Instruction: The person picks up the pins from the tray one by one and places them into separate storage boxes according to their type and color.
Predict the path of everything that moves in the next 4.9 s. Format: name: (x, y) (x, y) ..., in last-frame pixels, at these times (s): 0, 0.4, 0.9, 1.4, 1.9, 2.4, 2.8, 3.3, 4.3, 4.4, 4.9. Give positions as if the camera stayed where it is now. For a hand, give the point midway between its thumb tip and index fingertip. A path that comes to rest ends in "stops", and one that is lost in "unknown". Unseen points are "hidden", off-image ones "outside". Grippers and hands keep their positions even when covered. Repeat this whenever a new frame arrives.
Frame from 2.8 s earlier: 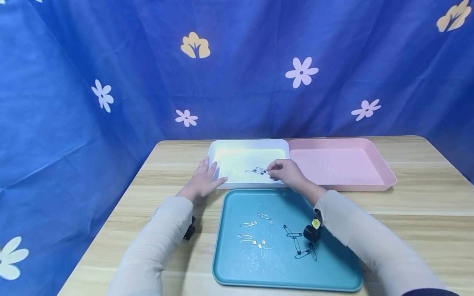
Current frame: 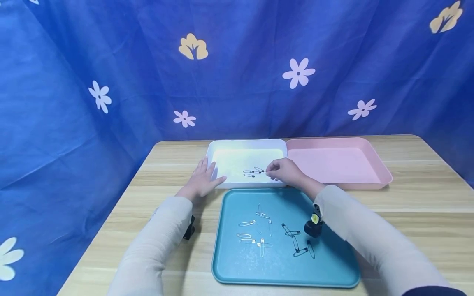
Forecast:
black safety pin: (293, 233) (293, 233) (293, 233) (293, 233) (293, 233) (290, 232) (290, 230) (287, 223) (267, 180) (265, 177) (260, 170)
right hand: (254, 174) (259, 184) (269, 203) (278, 220) (285, 232) (284, 232) (285, 230) (281, 224) (260, 182) (258, 179) (252, 170)

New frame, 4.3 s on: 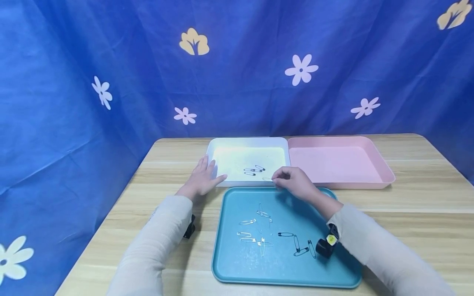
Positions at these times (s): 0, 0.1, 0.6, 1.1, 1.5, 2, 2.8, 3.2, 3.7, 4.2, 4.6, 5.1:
black safety pin: (268, 179) (267, 176) (261, 168) (253, 165) (252, 164) (250, 167) stops
right hand: (261, 181) (259, 178) (253, 169) (245, 164) (243, 164) (240, 165) (242, 162) (246, 165) (258, 170) (266, 183) (271, 199) (273, 221)

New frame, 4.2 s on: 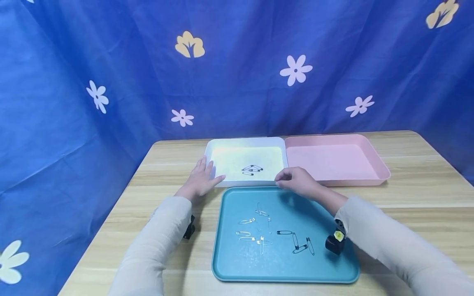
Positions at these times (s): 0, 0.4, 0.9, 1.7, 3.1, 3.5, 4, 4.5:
black safety pin: (284, 233) (284, 233) (284, 233) (283, 233) (276, 218) (271, 203) (266, 184) (264, 172)
right hand: (264, 183) (269, 198) (272, 220) (274, 235) (268, 220) (263, 205) (258, 185) (256, 171)

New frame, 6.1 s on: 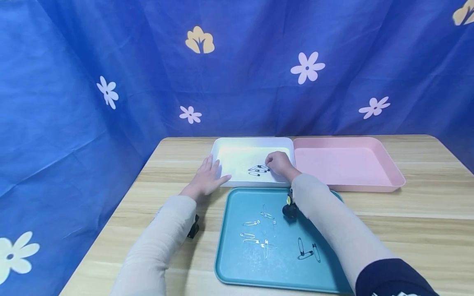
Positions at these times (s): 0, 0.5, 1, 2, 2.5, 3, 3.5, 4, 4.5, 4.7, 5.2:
black safety pin: (301, 246) (301, 246) (301, 246) (301, 246) (301, 246) (301, 246) (301, 246) (299, 247) (295, 241) (293, 233) (284, 207)
right hand: (255, 165) (256, 164) (259, 168) (274, 185) (284, 203) (285, 225) (286, 242) (289, 246) (287, 239) (283, 233) (274, 208)

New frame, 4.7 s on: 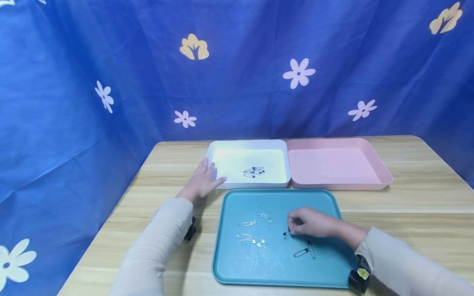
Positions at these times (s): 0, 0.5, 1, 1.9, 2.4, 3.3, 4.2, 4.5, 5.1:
black safety pin: (288, 233) (279, 208) (271, 192) (259, 168) stops
right hand: (279, 233) (270, 209) (262, 192) (250, 166) (250, 163) (252, 162) (261, 170) (266, 182) (280, 208)

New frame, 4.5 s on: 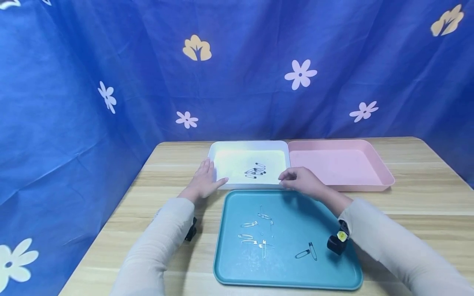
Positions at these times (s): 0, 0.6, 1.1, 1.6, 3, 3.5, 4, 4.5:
black safety pin: (313, 251) (313, 251) (313, 251) (313, 251) (313, 255) (303, 239) (291, 217) (275, 195)
right hand: (268, 182) (282, 208) (290, 229) (296, 244) (303, 253) (294, 239) (281, 217) (266, 195)

